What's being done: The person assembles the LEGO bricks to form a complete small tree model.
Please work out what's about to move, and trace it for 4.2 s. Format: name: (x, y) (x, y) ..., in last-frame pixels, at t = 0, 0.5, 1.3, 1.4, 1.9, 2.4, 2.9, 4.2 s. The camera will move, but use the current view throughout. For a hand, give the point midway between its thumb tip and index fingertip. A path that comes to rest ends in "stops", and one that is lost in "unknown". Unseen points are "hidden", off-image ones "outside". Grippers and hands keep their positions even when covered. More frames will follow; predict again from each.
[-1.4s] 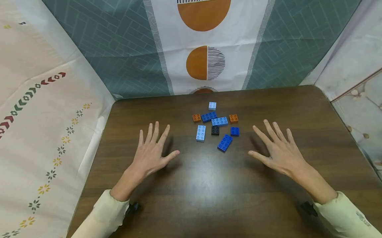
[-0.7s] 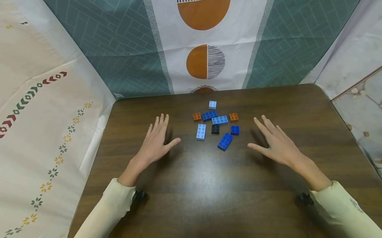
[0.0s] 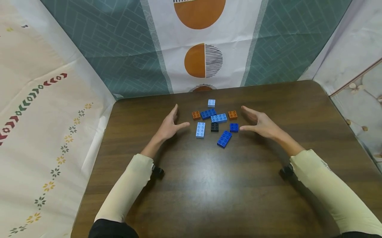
small orange square brick: (196, 115) (196, 115) (195, 115) (193, 115) (196, 115) (203, 132) (209, 148) (213, 147)
small orange square brick: (233, 115) (233, 115) (233, 114) (233, 114) (225, 123) (216, 142) (214, 152) (213, 152)
left hand: (181, 113) (190, 112) (193, 113) (192, 113) (194, 115) (201, 132) (207, 148) (212, 148)
right hand: (240, 117) (233, 113) (233, 112) (233, 112) (225, 123) (215, 142) (212, 150) (213, 148)

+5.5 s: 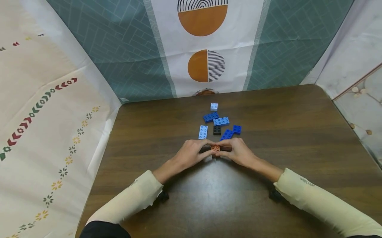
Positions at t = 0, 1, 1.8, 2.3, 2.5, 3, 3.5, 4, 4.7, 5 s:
small black square brick: (217, 130) (217, 130) (217, 130) (214, 129) (213, 131) (212, 141) (214, 148) stops
left hand: (214, 148) (216, 128) (217, 128) (215, 128) (214, 130) (213, 140) (214, 148) stops

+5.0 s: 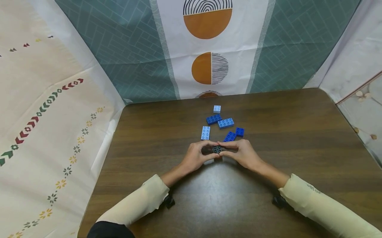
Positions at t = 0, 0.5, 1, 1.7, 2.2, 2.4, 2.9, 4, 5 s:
long pale blue brick: (205, 133) (205, 133) (205, 133) (205, 133) (205, 133) (206, 133) (206, 134) (208, 149) (209, 149)
left hand: (217, 150) (215, 150) (215, 150) (205, 134) (206, 132) (206, 131) (205, 132) (207, 149) (213, 149)

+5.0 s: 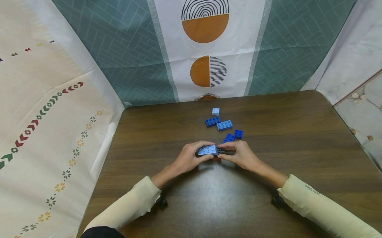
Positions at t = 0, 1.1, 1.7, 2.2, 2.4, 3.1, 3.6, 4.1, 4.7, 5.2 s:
long medium blue brick: (224, 125) (224, 125) (224, 125) (224, 125) (224, 125) (224, 125) (224, 126) (226, 132) (228, 145) (226, 149)
right hand: (216, 152) (216, 152) (216, 152) (222, 130) (223, 124) (220, 124) (221, 125) (221, 132) (221, 146) (218, 150)

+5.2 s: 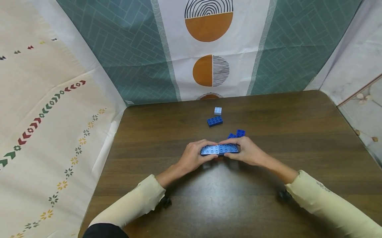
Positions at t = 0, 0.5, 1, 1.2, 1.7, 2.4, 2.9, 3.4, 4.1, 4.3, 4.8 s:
left hand: (216, 151) (216, 151) (215, 150) (216, 150) (216, 151) (216, 151) (213, 143) (208, 125) (210, 119) (211, 119) (209, 122)

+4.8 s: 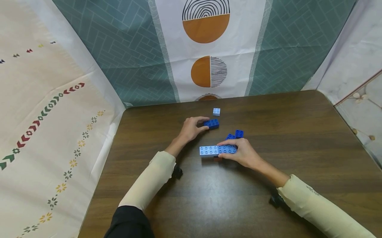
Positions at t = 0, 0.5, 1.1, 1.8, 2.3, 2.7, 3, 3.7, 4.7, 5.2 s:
long dark blue brick: (211, 124) (211, 133) (212, 145) (213, 149) stops
left hand: (208, 123) (207, 133) (207, 145) (209, 149) stops
right hand: (216, 152) (217, 152) (219, 151) (218, 150) (216, 147) (216, 148) (216, 148) (216, 148) (216, 148) (220, 144)

